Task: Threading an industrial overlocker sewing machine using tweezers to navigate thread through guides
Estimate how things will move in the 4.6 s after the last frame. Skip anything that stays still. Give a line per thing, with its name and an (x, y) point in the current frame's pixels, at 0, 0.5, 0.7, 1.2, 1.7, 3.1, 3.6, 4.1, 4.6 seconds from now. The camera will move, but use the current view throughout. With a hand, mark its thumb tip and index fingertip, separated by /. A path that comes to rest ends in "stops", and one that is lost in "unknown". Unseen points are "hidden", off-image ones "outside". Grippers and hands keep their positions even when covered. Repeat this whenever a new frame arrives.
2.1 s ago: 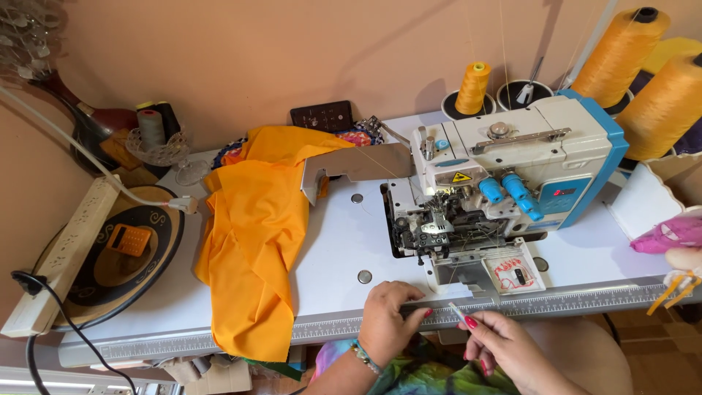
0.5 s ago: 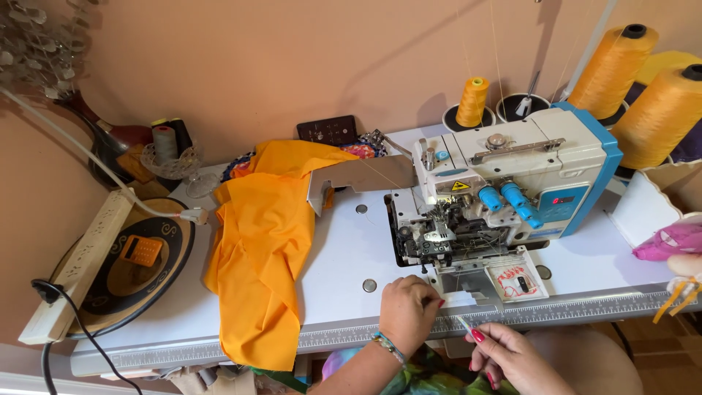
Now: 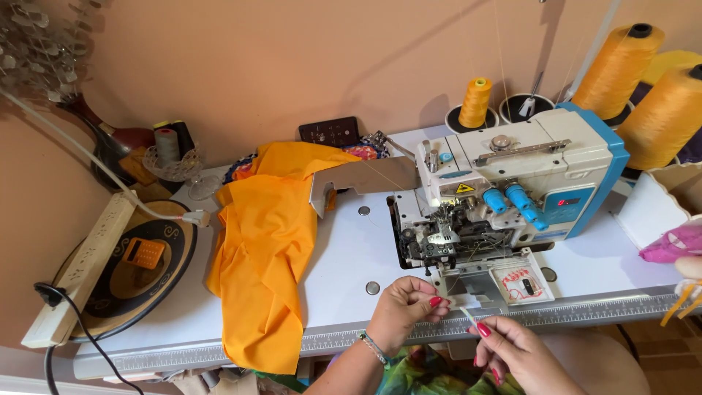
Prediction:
metal tweezers with patterned handle: (473, 320) (464, 318) (462, 319) (459, 320) (458, 321) (509, 263) (498, 262) (503, 273) (492, 318)
yellow thread strand: (451, 300) (445, 304) (445, 306) (443, 309) (443, 310) (500, 245) (489, 243) (492, 252) (475, 299)
left hand: (437, 299)/(434, 293) (436, 315)/(435, 298) (435, 317)/(438, 299) (433, 317)/(439, 299) (436, 316)/(439, 298) (367, 303)/(367, 303) (368, 304)/(369, 302) (376, 302)/(378, 301) (465, 302)/(480, 309)
right hand: (482, 333)/(470, 333) (474, 329)/(465, 323) (473, 327)/(462, 328) (469, 328)/(460, 329) (467, 328)/(458, 331) (508, 264)/(503, 277) (496, 263)/(490, 270) (503, 276)/(495, 285) (501, 325)/(490, 330)

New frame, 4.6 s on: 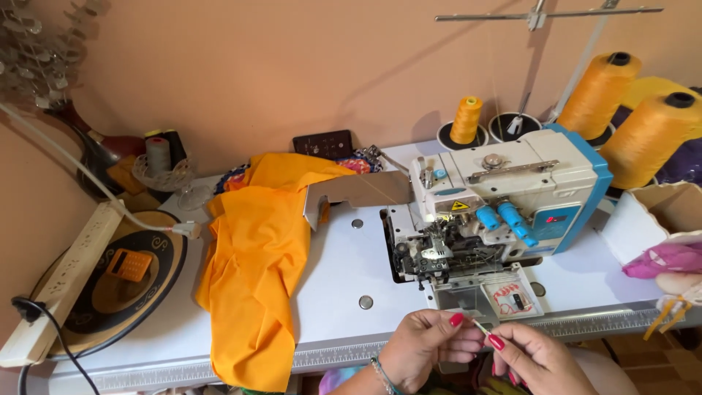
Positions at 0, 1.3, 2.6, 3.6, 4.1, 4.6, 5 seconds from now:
metal tweezers with patterned handle: (486, 332) (474, 343) stops
yellow thread strand: (469, 314) (460, 325) stops
left hand: (461, 317)/(475, 324) (448, 327)/(466, 338) (458, 340)/(463, 340) (446, 330)/(462, 343) (452, 340)/(461, 341) stops
right hand: (495, 340)/(484, 345) (484, 354)/(476, 359) (482, 355)/(476, 361) (484, 354)/(476, 358) (482, 360)/(476, 357) (484, 356)/(475, 357) (482, 353)/(475, 361)

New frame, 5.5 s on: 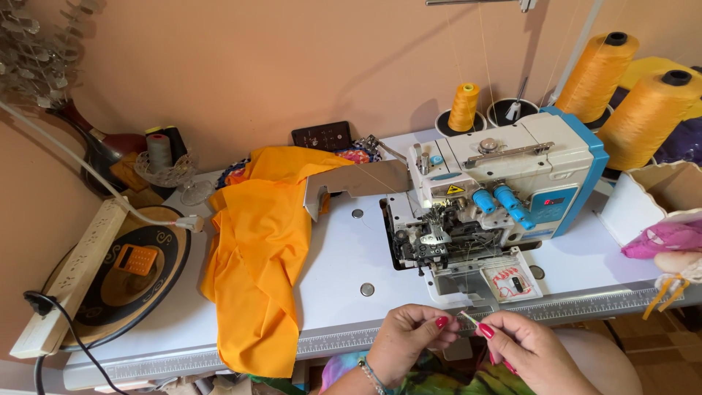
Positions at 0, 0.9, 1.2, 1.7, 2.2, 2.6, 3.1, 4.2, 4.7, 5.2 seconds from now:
metal tweezers with patterned handle: (476, 323) (486, 264) (486, 264) (484, 262) stops
yellow thread strand: (460, 312) (475, 245) (476, 247) (472, 244) (473, 246) (472, 246) stops
left hand: (446, 320)/(454, 321) (345, 297)/(342, 283) (345, 299)/(344, 283) stops
right hand: (484, 329)/(478, 341) (483, 261)/(480, 267) (483, 263)/(479, 268) (482, 259)/(474, 266) stops

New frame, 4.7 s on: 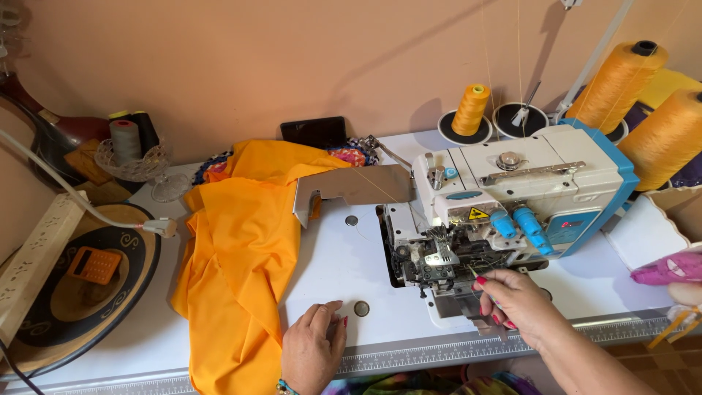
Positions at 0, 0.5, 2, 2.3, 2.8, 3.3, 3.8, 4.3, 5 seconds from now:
metal tweezers with patterned handle: (482, 284) (484, 284) (495, 290) (495, 291) (495, 292) (495, 292) (494, 291) (499, 299) (545, 339)
left hand: (341, 321)/(340, 304) (340, 322)/(340, 304) (338, 325)/(335, 308) (338, 324)/(335, 308) (339, 325)/(336, 308) (339, 325)/(335, 309) (339, 325)/(335, 308) (352, 316)/(354, 303) (532, 318)/(532, 302)
right hand: (480, 283)/(473, 291) (483, 283)/(476, 291) (489, 283)/(486, 288) (489, 282)/(486, 289) (488, 284)/(484, 290) (489, 283)/(486, 290) (490, 284)/(487, 289) (501, 307)/(493, 313) (554, 342)/(560, 355)

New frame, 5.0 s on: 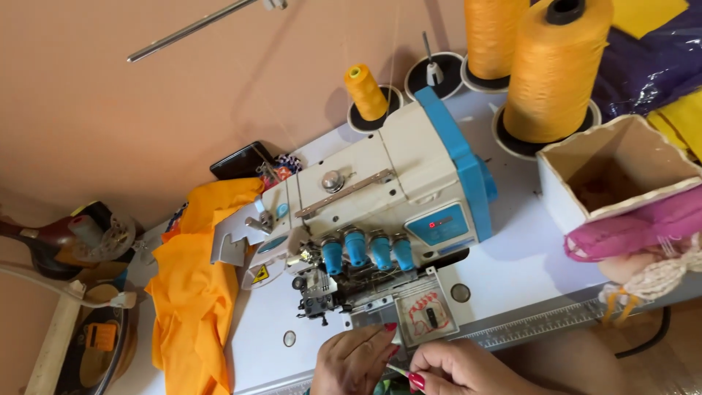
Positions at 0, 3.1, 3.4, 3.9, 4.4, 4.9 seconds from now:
metal tweezers with patterned handle: (404, 373) outside outside outside outside outside
yellow thread strand: hidden (388, 388) outside outside outside outside
left hand: (397, 349)/(394, 332) outside outside outside outside outside
right hand: (410, 377)/(422, 388) outside/(415, 392) outside outside outside outside

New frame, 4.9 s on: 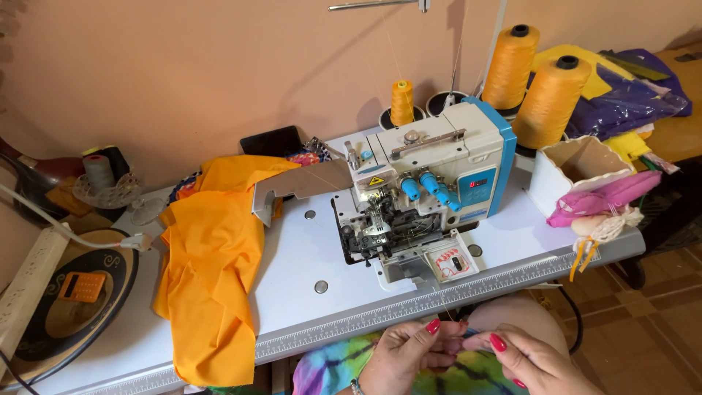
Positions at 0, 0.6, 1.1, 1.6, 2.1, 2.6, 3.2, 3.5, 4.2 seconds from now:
metal tweezers with patterned handle: (483, 338) (468, 337) (467, 335) (465, 332) (506, 272) (504, 253) (483, 297) (512, 277) (455, 278)
yellow thread strand: (448, 318) (448, 319) (447, 314) (449, 312) (477, 268) (482, 253) (454, 290) (473, 276) (428, 278)
left hand: (436, 325)/(458, 328) (437, 329)/(456, 327) (436, 326)/(458, 325) (437, 322)/(460, 321) (370, 309)/(374, 304) (293, 304)/(288, 313) (377, 317)/(379, 315) (363, 318)/(367, 317) (376, 317)/(385, 285)
right hand: (493, 341)/(466, 347) (477, 344)/(474, 363) (476, 341)/(463, 351) (472, 339)/(474, 367) (500, 265)/(486, 282) (502, 253)/(490, 271) (473, 298)/(471, 289) (491, 280)/(487, 279) (460, 281)/(444, 271)

